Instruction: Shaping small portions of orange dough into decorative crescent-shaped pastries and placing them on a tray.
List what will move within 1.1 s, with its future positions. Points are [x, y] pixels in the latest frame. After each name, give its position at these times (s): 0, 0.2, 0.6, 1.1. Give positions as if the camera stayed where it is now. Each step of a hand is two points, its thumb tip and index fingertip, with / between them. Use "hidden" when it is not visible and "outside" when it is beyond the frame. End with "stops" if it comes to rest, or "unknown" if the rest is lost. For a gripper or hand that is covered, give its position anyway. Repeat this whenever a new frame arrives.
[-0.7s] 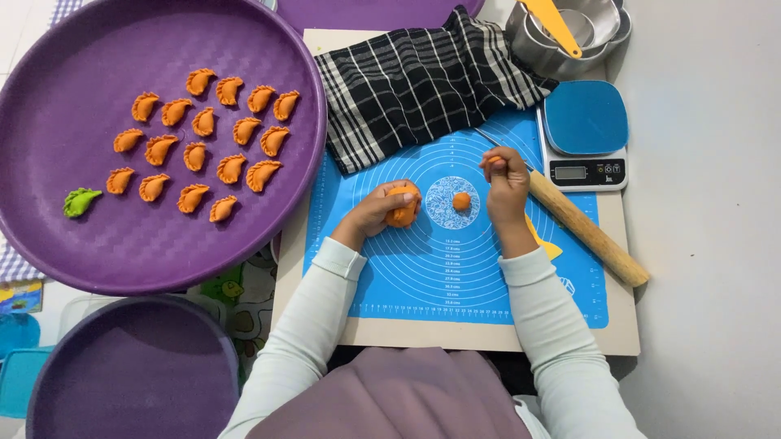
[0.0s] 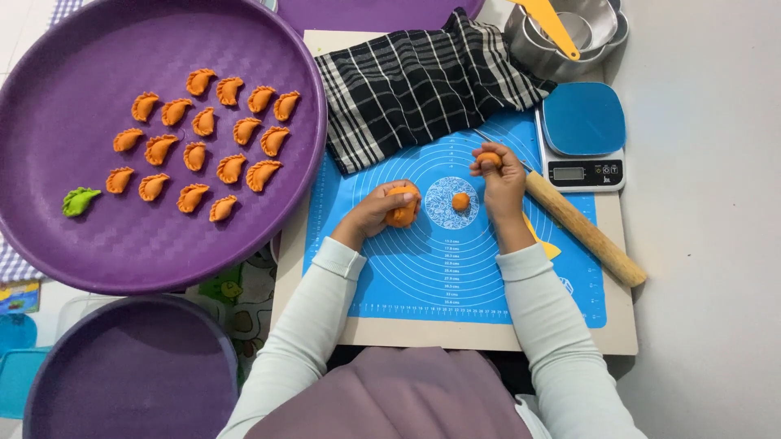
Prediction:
right hand: [484, 156]/[485, 144] [487, 155]/[485, 148] [482, 159]/[484, 138] [502, 154]/[489, 148]

